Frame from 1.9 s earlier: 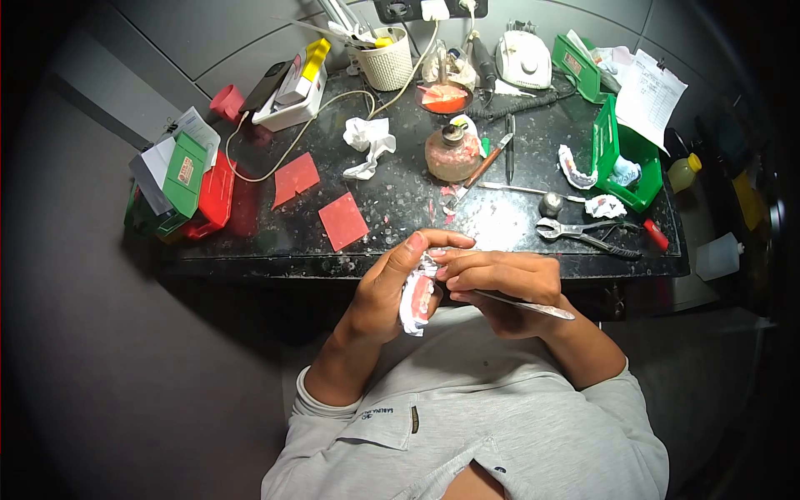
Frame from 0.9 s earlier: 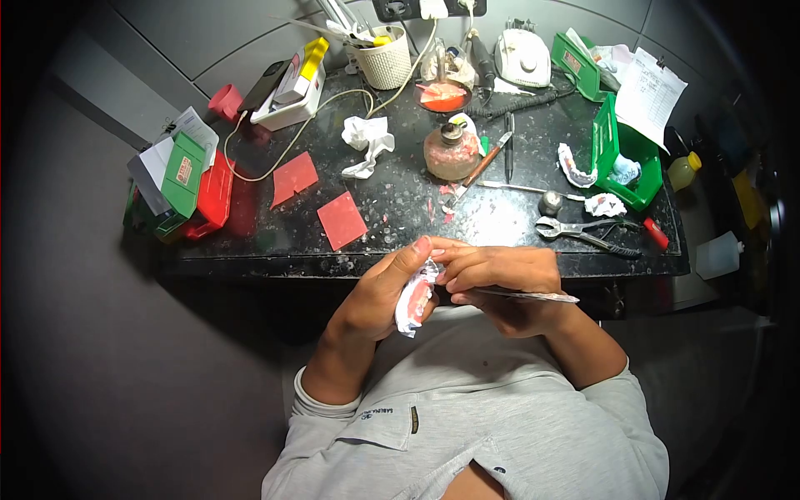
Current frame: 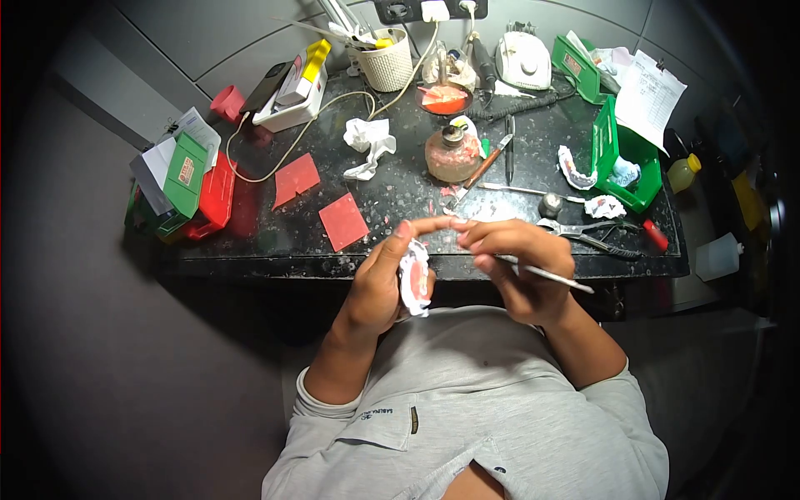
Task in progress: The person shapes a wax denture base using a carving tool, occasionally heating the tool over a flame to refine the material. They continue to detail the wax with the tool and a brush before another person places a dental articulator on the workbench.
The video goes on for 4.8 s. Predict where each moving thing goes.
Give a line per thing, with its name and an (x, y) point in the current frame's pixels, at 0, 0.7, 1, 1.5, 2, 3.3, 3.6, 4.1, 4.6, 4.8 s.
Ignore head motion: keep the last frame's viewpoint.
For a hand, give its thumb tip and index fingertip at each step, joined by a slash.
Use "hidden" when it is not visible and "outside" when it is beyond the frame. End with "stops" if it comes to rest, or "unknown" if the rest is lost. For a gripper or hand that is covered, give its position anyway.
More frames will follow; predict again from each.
white dental cast with pink wax denture: (416, 278) (432, 243) (431, 245) (434, 247) (437, 246) (433, 257) (431, 256) (437, 258) (419, 288) (418, 288)
flat metal wax carving tool: (525, 266) (507, 297) (505, 297) (509, 291) (509, 305) (512, 315) (509, 315) (526, 289) (510, 263) (508, 263)
left hand: (398, 218)/(451, 223) (403, 254)/(435, 211) (406, 259)/(433, 212) (412, 261)/(430, 212) (433, 283)/(425, 206) (426, 291)/(426, 210) (424, 288)/(424, 211) (394, 258)/(412, 207) (376, 238)/(408, 243) (377, 236)/(408, 242)
right hand: (474, 256)/(475, 248) (458, 273)/(463, 251) (455, 271)/(459, 250) (459, 262)/(467, 242) (458, 276)/(463, 258) (451, 287)/(455, 266) (450, 285)/(454, 264) (471, 262)/(477, 244) (462, 276)/(456, 262) (461, 275)/(450, 262)

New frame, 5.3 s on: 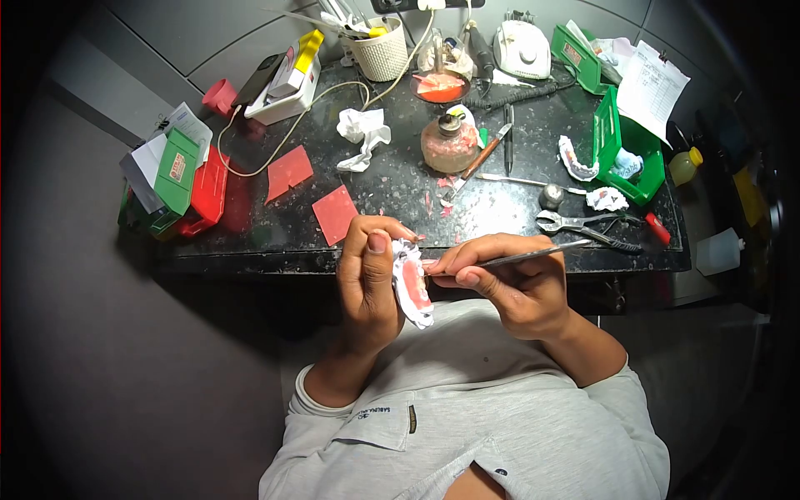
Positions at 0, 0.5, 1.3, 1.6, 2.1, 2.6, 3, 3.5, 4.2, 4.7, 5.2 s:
white dental cast with pink wax denture: (412, 284) (409, 258) (425, 240) (418, 252) (420, 254) (418, 252) (419, 251) (417, 251) (422, 246) (429, 252) (418, 248)
flat metal wax carving tool: (508, 260) (532, 222) (514, 294) (501, 314) (503, 311) (507, 309) (503, 309) (506, 309) (511, 294) (517, 274) (521, 280)
left hand: (372, 230)/(400, 235) (352, 219)/(399, 218) (431, 253)/(407, 192) (432, 265)/(404, 217) (437, 269)/(413, 228) (435, 268)/(408, 218) (433, 265)/(410, 220) (433, 264)/(408, 215) (427, 259)/(412, 205) (423, 258)/(415, 189) (414, 255)/(397, 183)
right hand: (460, 274)/(445, 260) (503, 227)/(489, 220) (470, 259)/(467, 237) (449, 285)/(449, 260) (449, 280)/(452, 257) (455, 275)/(453, 257) (453, 274)/(450, 256) (457, 272)/(453, 257) (467, 260)/(467, 239) (465, 255)/(462, 222) (471, 258)/(469, 232)

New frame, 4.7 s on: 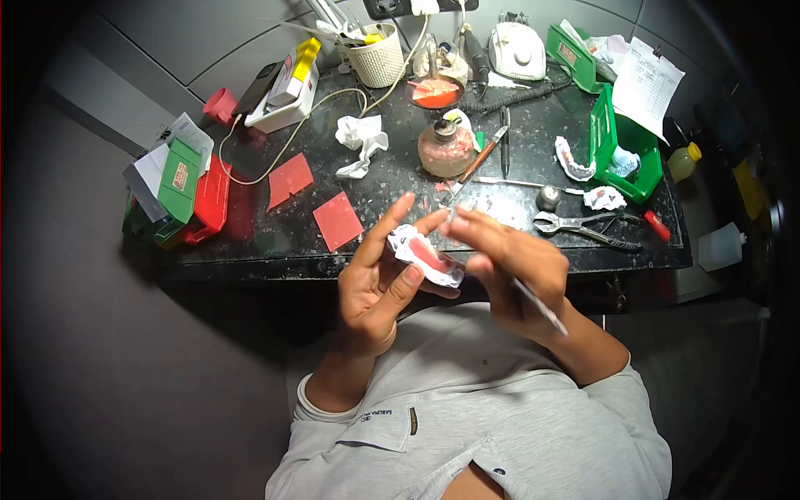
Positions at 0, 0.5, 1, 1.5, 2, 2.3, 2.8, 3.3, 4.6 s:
white dental cast with pink wax denture: (425, 256) (414, 252) (408, 250) (405, 267) (415, 253) (413, 255) (417, 266) (425, 268) (411, 245)
flat metal wax carving tool: (511, 276) (515, 281) (511, 292) (507, 272) (519, 291) (515, 272) (496, 320) (492, 328) (539, 246)
left hand: (419, 262)/(410, 195) (411, 259)/(393, 190) (404, 259)/(384, 189) (396, 260)/(411, 196) (407, 249)/(403, 194) (409, 255)/(404, 207) (438, 272)/(390, 265) (453, 279)/(404, 276) (412, 256)/(383, 209)
right hand: (459, 258)/(456, 226) (465, 261)/(463, 236) (455, 276)/(455, 260) (467, 238)/(465, 223) (460, 290)/(452, 261) (463, 250)/(461, 227) (450, 282)/(447, 266) (444, 288)/(443, 268) (490, 226)/(493, 207)

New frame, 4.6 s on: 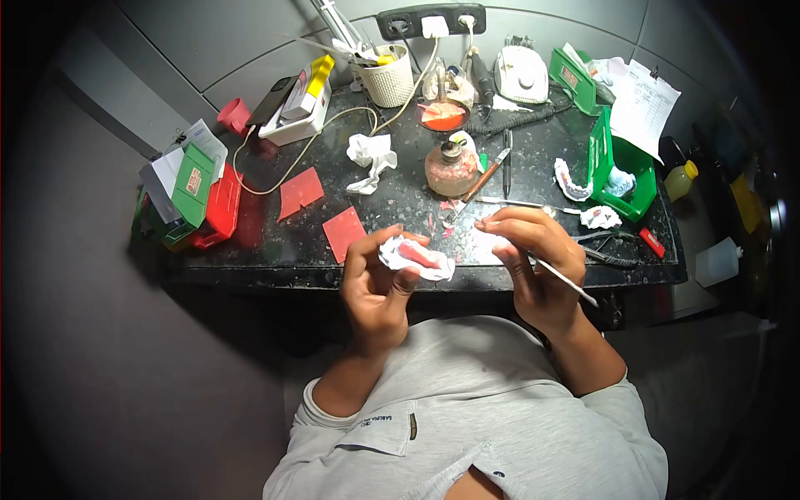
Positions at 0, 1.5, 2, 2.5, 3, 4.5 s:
white dental cast with pink wax denture: (418, 257) (413, 279) (411, 277) (411, 281) (411, 284) (419, 263)
flat metal wax carving tool: (535, 260) (480, 335) (480, 333) (475, 334) (481, 331) (518, 267)
left hand: (418, 267)/(393, 224) (411, 257)/(436, 240) (408, 256)/(431, 238) (408, 260)/(435, 245) (410, 267)/(441, 255) (399, 258)/(422, 213)
right hand: (491, 242)/(494, 224) (450, 311)/(438, 290) (445, 320)/(434, 290) (445, 315)/(435, 291) (450, 312)/(440, 288) (481, 250)/(479, 238)

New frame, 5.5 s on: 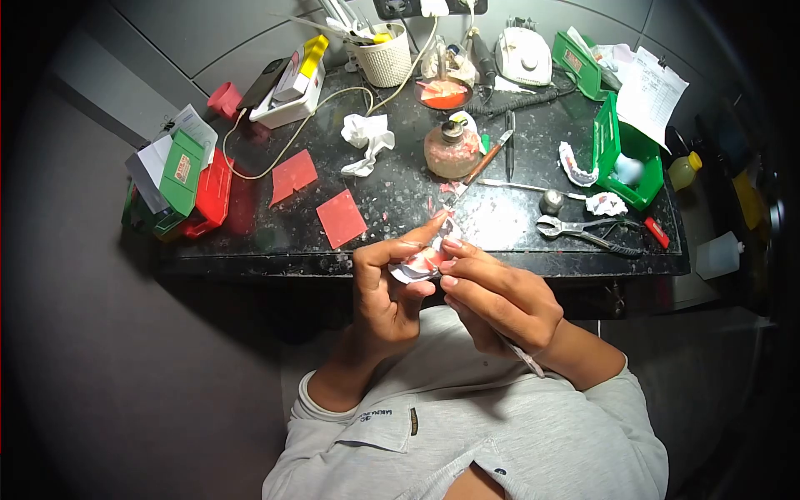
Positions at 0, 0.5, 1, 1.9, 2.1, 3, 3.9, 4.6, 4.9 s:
white dental cast with pink wax denture: (422, 260) (420, 262) (417, 264) (417, 264) (416, 264) (421, 284) stops
flat metal wax carving tool: (495, 330) (497, 327) (502, 321) (503, 317) (500, 319) (510, 280) (506, 287) (506, 274) (505, 275)
left hand: (434, 289)/(413, 245) (424, 286)/(402, 248) (420, 282)/(401, 244) (419, 276)/(400, 242) (416, 274)/(398, 241) (389, 245)/(417, 230) (385, 248)/(413, 238) stops

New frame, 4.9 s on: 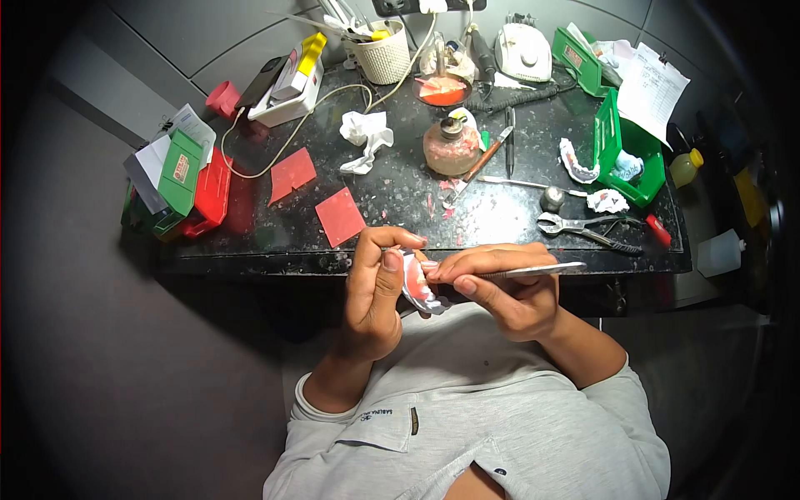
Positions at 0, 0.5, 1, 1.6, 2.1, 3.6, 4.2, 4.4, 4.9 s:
white dental cast with pink wax denture: (420, 284) (419, 283) (418, 273) (416, 266) (413, 270) (418, 289) (413, 296) (414, 293) (424, 258)
flat metal wax carving tool: (505, 274) (504, 270) (528, 235) (522, 293) (509, 311) (515, 286) (509, 278) (521, 254) (552, 256)
left hand: (385, 248)/(414, 240) (385, 248)/(415, 240) (385, 247)/(405, 232) (411, 284)/(382, 246) (415, 288)/(380, 247) (397, 238)/(419, 220) (395, 240)/(421, 222) (391, 247)/(426, 231) (428, 286)/(393, 256)
right hand: (456, 282)/(442, 274) (455, 281)/(441, 274) (488, 244)/(476, 236) (481, 263)/(469, 249) (453, 293)/(452, 275) (456, 292)/(456, 280) (461, 294)/(452, 289) (475, 276)/(467, 274) (502, 252)/(507, 233)

